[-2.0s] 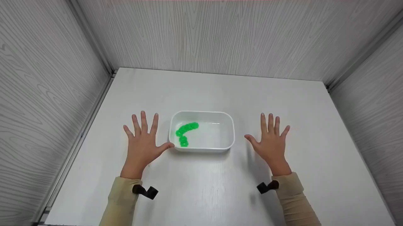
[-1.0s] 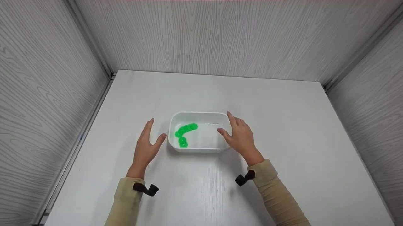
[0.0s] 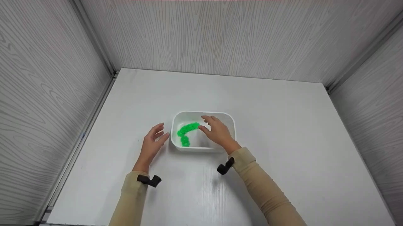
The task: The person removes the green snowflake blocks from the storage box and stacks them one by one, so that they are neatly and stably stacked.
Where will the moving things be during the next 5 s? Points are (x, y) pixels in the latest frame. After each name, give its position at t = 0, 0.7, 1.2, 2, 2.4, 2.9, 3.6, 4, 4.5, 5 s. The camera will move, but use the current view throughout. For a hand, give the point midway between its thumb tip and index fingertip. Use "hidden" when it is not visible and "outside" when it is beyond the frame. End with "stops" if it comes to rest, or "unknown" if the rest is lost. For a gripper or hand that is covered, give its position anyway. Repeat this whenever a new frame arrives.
green snowflake block: (196, 126) (196, 126) (197, 125) (197, 126) (196, 127) (197, 126) (197, 124) (202, 123) (213, 124) (226, 126)
right hand: (198, 119) (195, 122) (194, 122) (193, 124) (193, 125) (193, 124) (194, 122) (199, 121) (210, 122) (224, 124)

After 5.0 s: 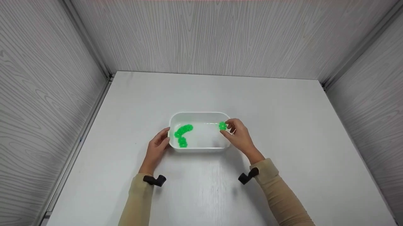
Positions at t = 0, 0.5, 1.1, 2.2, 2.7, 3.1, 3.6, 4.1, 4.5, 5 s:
green snowflake block: (223, 126) (242, 129) (255, 137) (256, 147) stops
right hand: (221, 124) (240, 128) (251, 136) (254, 143) (248, 135) (239, 130) (224, 124) (208, 124) (197, 125) (189, 123)

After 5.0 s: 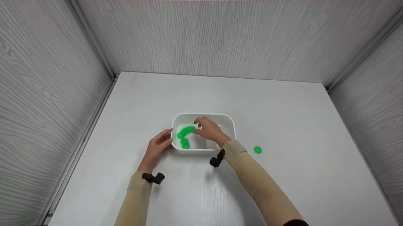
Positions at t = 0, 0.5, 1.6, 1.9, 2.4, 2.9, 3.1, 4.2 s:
green snowflake block: (193, 129) (193, 129) (193, 129) (193, 129) (195, 129) (199, 128) (200, 127) (214, 128)
right hand: (191, 124) (190, 125) (190, 127) (190, 126) (191, 127) (195, 126) (198, 125) (211, 126)

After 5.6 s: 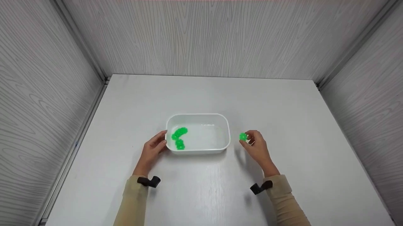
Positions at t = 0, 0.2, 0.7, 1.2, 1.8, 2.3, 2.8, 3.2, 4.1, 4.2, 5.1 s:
green snowflake block: (243, 136) (248, 138) (253, 144) (253, 146) stops
right hand: (240, 134) (244, 136) (250, 141) (251, 143) (250, 145) (250, 143) (249, 136) (242, 132) (216, 125) (213, 125) (191, 125)

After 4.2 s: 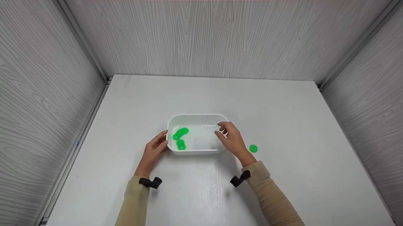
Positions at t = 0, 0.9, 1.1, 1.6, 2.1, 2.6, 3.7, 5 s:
green snowflake block: (186, 131) (186, 131) (186, 131) (186, 131) (186, 130) (186, 130) (186, 130) (200, 128)
right hand: (214, 125) (192, 126) (190, 124) (184, 123) (182, 127) (182, 129) (182, 127) (196, 126)

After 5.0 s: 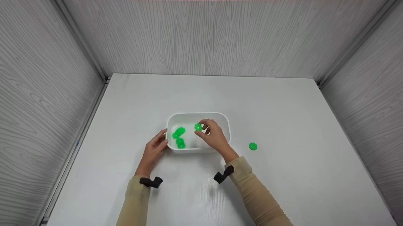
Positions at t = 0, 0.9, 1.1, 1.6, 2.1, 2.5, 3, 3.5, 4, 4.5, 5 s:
green snowflake block: (198, 127) (221, 131) (226, 132) (241, 136) (254, 141) (254, 144) stops
right hand: (194, 125) (217, 128) (222, 129) (238, 133) (250, 138) (251, 141) (250, 142) (250, 141) (242, 135) (228, 128) (213, 124)

